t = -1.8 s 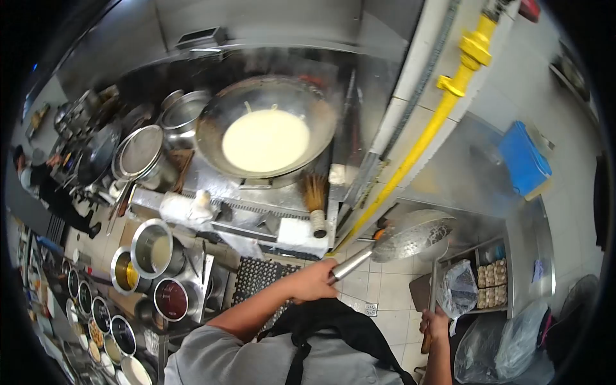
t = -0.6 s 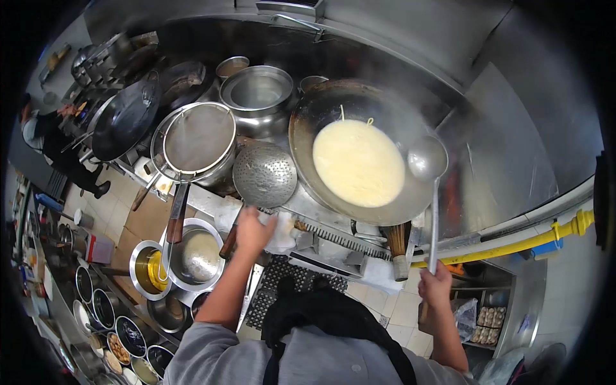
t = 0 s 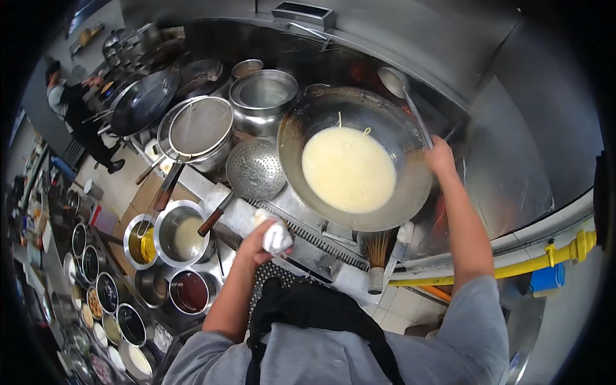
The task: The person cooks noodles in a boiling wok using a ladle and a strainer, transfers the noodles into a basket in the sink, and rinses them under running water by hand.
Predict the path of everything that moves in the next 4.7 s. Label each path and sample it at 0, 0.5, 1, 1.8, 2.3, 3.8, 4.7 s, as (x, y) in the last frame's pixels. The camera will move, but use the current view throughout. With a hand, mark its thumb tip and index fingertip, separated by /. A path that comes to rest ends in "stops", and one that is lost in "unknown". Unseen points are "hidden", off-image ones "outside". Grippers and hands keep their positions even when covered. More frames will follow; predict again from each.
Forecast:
large steel wok: (354, 159) (356, 158) (351, 178) (348, 174) (348, 174) (336, 186) (326, 181)
long steel ladle: (412, 108) (395, 101) (332, 116) (419, 190) (424, 206) (421, 144) (392, 124)
white cloth: (274, 234) (336, 235) (357, 256) (235, 235) (257, 250) (304, 274) (318, 271)
left hand: (272, 218)/(283, 226) (339, 228)/(347, 230) (351, 242)/(362, 243) (231, 239)/(226, 229) (254, 230)/(261, 231) (309, 265)/(315, 267) (314, 258)/(321, 261)
right hand: (427, 148)/(430, 139) (415, 119)/(417, 117) (381, 124)/(365, 113) (440, 248)/(447, 224) (401, 268)/(416, 254) (444, 168)/(443, 165) (420, 138)/(419, 132)

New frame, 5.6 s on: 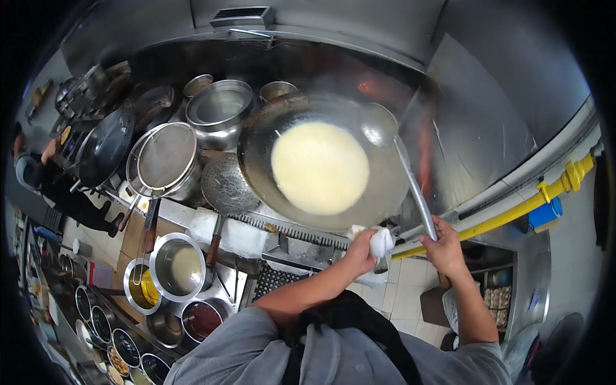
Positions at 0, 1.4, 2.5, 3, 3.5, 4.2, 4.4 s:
large steel wok: (322, 164) (331, 161) (332, 164) (334, 160) (333, 160) (334, 157) (336, 156)
long steel ladle: (402, 164) (152, 167) (212, 198) (179, 172) (179, 167) (227, 194) (222, 188)
white cloth: (376, 242) (215, 268) (234, 287) (180, 258) (161, 222) (227, 253) (197, 244)
left hand: (375, 229)/(383, 229) (229, 275)/(212, 261) (245, 293)/(232, 285) (183, 256)/(182, 241) (173, 223)/(156, 218) (232, 253)/(225, 249) (201, 238)/(203, 243)
right hand: (423, 237)/(429, 217) (423, 176)/(420, 183) (420, 173)/(419, 180) (416, 186)/(418, 189) (413, 183)/(414, 185) (414, 162)/(415, 169) (420, 154)/(417, 167)

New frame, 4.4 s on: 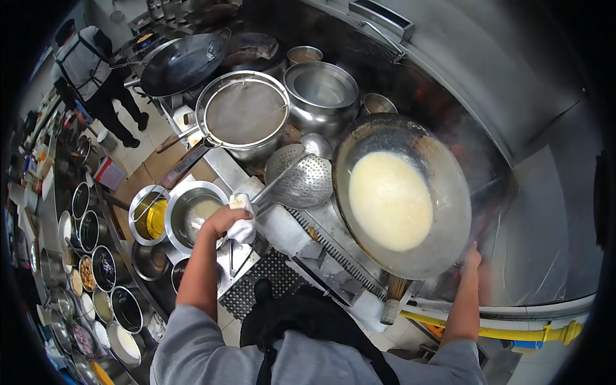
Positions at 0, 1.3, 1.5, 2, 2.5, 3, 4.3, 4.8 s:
large steel wok: (401, 196) (403, 193) (401, 192) (403, 195) (414, 207) (420, 202) (430, 198) (431, 192)
perforated skimmer with wooden handle: (299, 177) (299, 177) (299, 177) (307, 163) (313, 152) (313, 152) (296, 165) (295, 168)
long steel ladle: (287, 170) (231, 116) (228, 121) (224, 129) stops
white cloth: (242, 218) (219, 160) (221, 174) (258, 229) (281, 219) (273, 225) (260, 240) (263, 241)
round fine-mesh strainer: (245, 112) (254, 117) (260, 118) stops
batch of yellow noodles: hidden hidden hidden hidden (398, 216) (396, 200) (362, 189) (310, 179)
left hand: (249, 216)/(247, 219) (226, 170)/(219, 161) (225, 182)/(212, 159) (265, 228)/(269, 223) (287, 217)/(286, 217) (276, 231)/(270, 218) (251, 245)/(253, 233) (255, 249)/(256, 234)
right hand: (474, 240)/(465, 249) (471, 241)/(463, 250) (470, 242)/(463, 247) (474, 242)/(474, 249) (493, 246)/(493, 256) (501, 237)/(501, 244) (522, 222)/(522, 232) (526, 214)/(521, 227)

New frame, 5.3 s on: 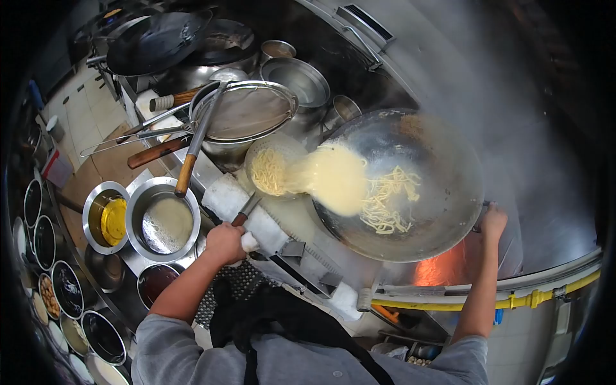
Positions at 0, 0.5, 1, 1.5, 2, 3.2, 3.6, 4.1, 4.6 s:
large steel wok: (397, 185) (402, 171) (401, 161) (384, 200) (370, 204) (374, 187) stops
perforated skimmer with wooden handle: (276, 167) (275, 168) (276, 168) (276, 171) (286, 166) (282, 178) (286, 177) (299, 187) (301, 196)
long steel ladle: (205, 121) (205, 121) (205, 121) (205, 121) (205, 121) (205, 121) (299, 117) (389, 198) (394, 208)
white cloth: (248, 244) (248, 243) (251, 243) (254, 241) (249, 220) (260, 223) (261, 262) (261, 266) (262, 273)
batch of yellow noodles: (271, 171) (269, 173) (269, 174) (272, 175) (282, 170) (277, 182) (280, 179) (290, 189) (293, 200)
left hand: (242, 251)/(240, 236) (241, 252)/(240, 237) (243, 253)/(241, 237) (253, 254)/(245, 234) (253, 211)/(262, 215) (265, 241)/(262, 234) (269, 251)/(268, 235) (266, 273)/(263, 263) (269, 279)/(265, 268)
right hand: (491, 203)/(491, 210) (505, 168)/(504, 177) (505, 146)/(505, 155) (465, 236)/(459, 242) (409, 280)/(407, 278) (229, 201)/(216, 208) (292, 210)/(297, 218) (389, 217)/(393, 213) (403, 238)/(408, 228)

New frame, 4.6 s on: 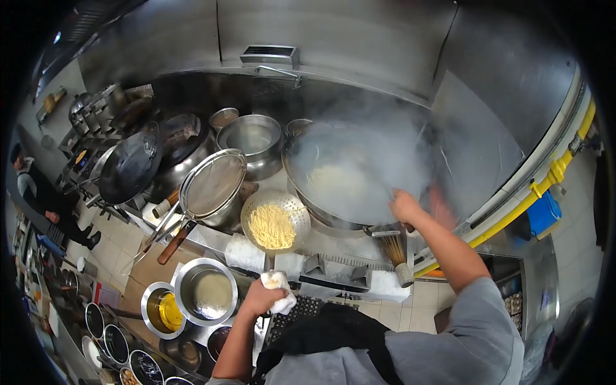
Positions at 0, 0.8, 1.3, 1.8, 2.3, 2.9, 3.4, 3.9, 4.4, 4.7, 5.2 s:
perforated skimmer with wooden handle: (275, 220) (277, 223) (280, 229) (280, 235) (277, 228) (340, 282) (467, 297) (491, 212) (487, 204) (495, 256) (349, 323)
long steel ladle: (377, 183) (356, 198) (355, 192) (362, 220) (372, 203) (432, 228) (521, 320) (518, 347) (518, 327) (507, 319) (458, 323)
white cloth: (279, 291) (282, 295) (282, 304) (282, 307) (275, 298) (309, 377) (455, 349) (493, 246) (487, 240) (483, 296) outside
batch of yellow noodles: (271, 226) (275, 227) (278, 233) (277, 239) (277, 232) (324, 285) (450, 299) (479, 207) (466, 226) stops
left hand: (284, 293)/(281, 287) (289, 297)/(285, 290) (289, 307)/(285, 298) (289, 310)/(285, 303) (282, 300)/(281, 294) (318, 383)/(312, 361) (460, 352)/(454, 344) (495, 250)/(491, 243) (487, 244)/(485, 234) (487, 301)/(484, 292) outside
right hand: (390, 203)/(392, 192) (388, 230)/(386, 225) (409, 244)/(399, 227) (403, 258)/(393, 248) (392, 241)/(392, 221) (461, 288)/(460, 267) (521, 366)/(523, 353) (507, 381)/(510, 373) (511, 357)/(512, 351) (504, 352)/(506, 344) (481, 361)/(481, 346)

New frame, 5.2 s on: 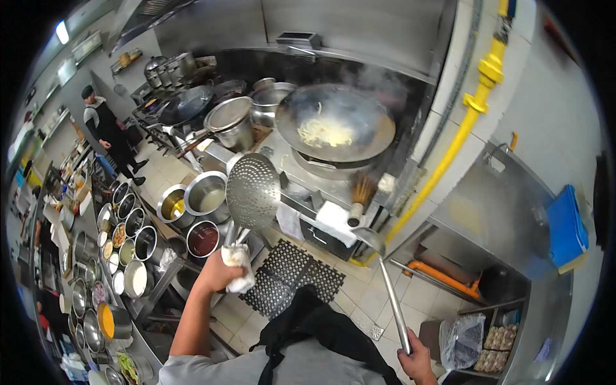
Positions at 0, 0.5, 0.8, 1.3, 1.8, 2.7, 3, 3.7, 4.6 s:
large steel wok: (334, 124) (334, 124) (334, 124) (334, 124) (334, 124) (343, 127) (361, 130) hidden hidden
perforated skimmer with wooden handle: (253, 191) (256, 148) (268, 145) (268, 145) (268, 145) hidden hidden hidden hidden
long steel ladle: (387, 279) (251, 146) (260, 140) (256, 135) (264, 138) (258, 161) (258, 161) hidden hidden
white cloth: (238, 268) (233, 171) (235, 163) (250, 160) (265, 160) hidden hidden hidden hidden
left hand: (245, 271)/(241, 259) (235, 170)/(239, 173) (237, 161)/(241, 164) (249, 163)/(249, 158) (267, 168)/(261, 146) (300, 159)/(297, 155) (377, 253)/(374, 247) (464, 217)/(461, 215) (462, 210)/(457, 194)
right hand: (401, 352)/(410, 331) (256, 189)/(262, 173) (252, 168)/(262, 156) (303, 245)/(309, 244) (310, 239)/(313, 234) (367, 378)/(369, 384) (454, 266)/(456, 271) (495, 186)/(491, 188) (468, 187)/(467, 188)

